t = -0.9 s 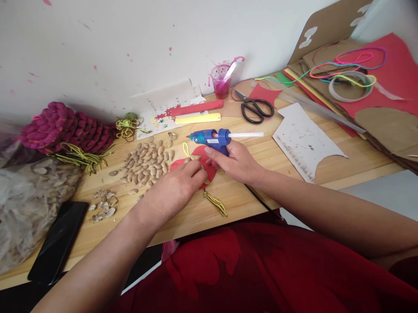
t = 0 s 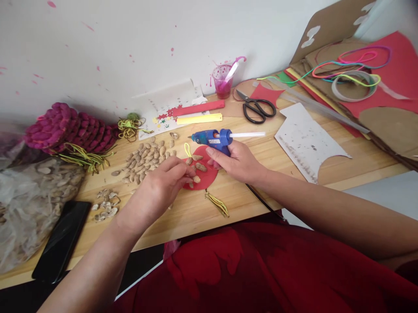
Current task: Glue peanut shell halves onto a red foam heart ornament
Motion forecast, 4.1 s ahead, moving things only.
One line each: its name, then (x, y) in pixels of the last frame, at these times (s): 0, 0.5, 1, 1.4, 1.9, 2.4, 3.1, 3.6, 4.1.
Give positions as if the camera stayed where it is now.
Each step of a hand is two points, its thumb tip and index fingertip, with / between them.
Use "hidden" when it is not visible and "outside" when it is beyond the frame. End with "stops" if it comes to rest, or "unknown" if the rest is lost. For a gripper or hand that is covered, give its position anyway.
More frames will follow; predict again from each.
peanut shell half: (197, 179) (203, 181) (206, 181) (206, 182) (207, 181) (207, 182) (205, 181) stops
left hand: (189, 176)/(196, 178) (194, 181)/(206, 178) (195, 181)/(205, 178) (195, 180)/(205, 178) (197, 180)/(205, 179) (198, 180)/(206, 179) (184, 196)/(203, 178) (189, 197)/(206, 180) (193, 183)/(204, 175)

